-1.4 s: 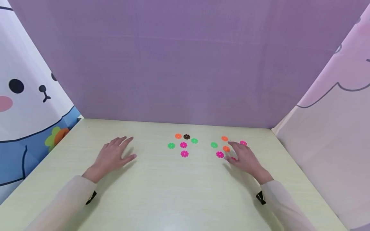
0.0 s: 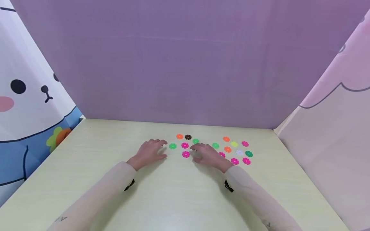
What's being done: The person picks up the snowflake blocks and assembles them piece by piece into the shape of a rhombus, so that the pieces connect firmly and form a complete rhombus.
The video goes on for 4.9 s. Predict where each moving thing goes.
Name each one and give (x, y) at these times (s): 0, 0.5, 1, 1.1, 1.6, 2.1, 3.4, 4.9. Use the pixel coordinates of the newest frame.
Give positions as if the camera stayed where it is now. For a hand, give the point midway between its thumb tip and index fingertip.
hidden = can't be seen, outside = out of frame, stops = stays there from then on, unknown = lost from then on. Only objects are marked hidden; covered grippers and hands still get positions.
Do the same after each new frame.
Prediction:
magenta snowflake block: (186, 154) (186, 154) (185, 154) (185, 154) (185, 154) (185, 154) (185, 143) (181, 145)
left hand: (165, 151) (172, 147) stops
right hand: (191, 155) (185, 154) (183, 155) (183, 155) (183, 156) (183, 155) (184, 141) (181, 143)

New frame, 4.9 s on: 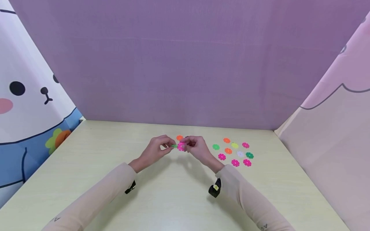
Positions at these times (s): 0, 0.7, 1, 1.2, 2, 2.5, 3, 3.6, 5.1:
light green snowflake block: (174, 146) (174, 148) (173, 149) (173, 148) (171, 149) stops
left hand: (174, 148) (173, 149) (173, 150) (173, 150) (170, 150) stops

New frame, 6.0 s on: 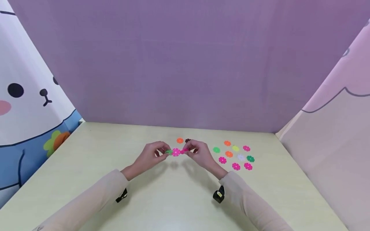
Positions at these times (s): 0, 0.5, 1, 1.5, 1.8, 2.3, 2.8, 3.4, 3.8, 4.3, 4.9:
light green snowflake block: hidden hidden hidden hidden (196, 146) (196, 146) (196, 145) (197, 146) (196, 145) (192, 148) (190, 151)
right hand: (183, 151) (182, 153) (181, 153) (181, 152) (186, 150) (194, 145) (195, 146) (197, 145) (195, 143) (191, 145) (189, 148)

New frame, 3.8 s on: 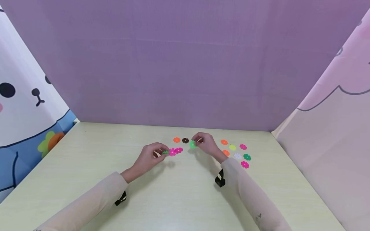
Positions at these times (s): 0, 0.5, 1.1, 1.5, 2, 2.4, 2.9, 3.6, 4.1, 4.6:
light green snowflake block: (193, 144) (189, 148) (187, 150) (186, 151) (184, 153) stops
right hand: (192, 142) (188, 145) (186, 147) (184, 148) (182, 150) (182, 151) (182, 149) (185, 145) (186, 143) (185, 141)

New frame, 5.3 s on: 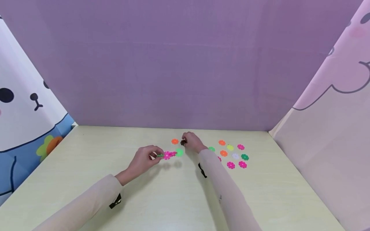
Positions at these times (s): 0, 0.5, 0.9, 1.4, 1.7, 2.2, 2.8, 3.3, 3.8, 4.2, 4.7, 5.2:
dark brown snowflake block: (183, 142) (185, 142) (186, 140) (186, 145) (185, 148) (184, 149) (184, 149) (184, 148) (185, 148) (185, 148) (184, 148) (181, 149)
left hand: (162, 157) (161, 157) (160, 155) (160, 154) (161, 154) (162, 154) (162, 154) (163, 155) (163, 156) (166, 154) (170, 153) (172, 153)
right hand: (182, 143) (184, 140) (186, 140) (186, 145) (186, 148) (184, 149) (184, 150) (184, 149) (185, 148) (184, 148) (183, 149) (180, 150)

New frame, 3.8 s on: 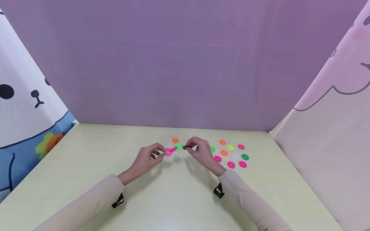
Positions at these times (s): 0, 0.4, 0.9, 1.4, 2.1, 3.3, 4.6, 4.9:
light green snowflake block: (162, 154) (164, 155) hidden hidden (159, 167) (156, 169) hidden hidden
magenta snowflake block: (168, 152) (169, 152) (171, 154) (168, 159) (165, 163) (163, 164) stops
light green snowflake block: (180, 147) (180, 146) (179, 147) (175, 148) (173, 151) (170, 150) stops
dark brown snowflake block: (186, 148) (185, 147) (185, 147) (181, 149) (180, 151) (177, 150) stops
left hand: (164, 155) (167, 153) (170, 152) (172, 152) (171, 152) stops
right hand: (185, 148) (184, 148) (184, 148) (180, 149) (178, 151) stops

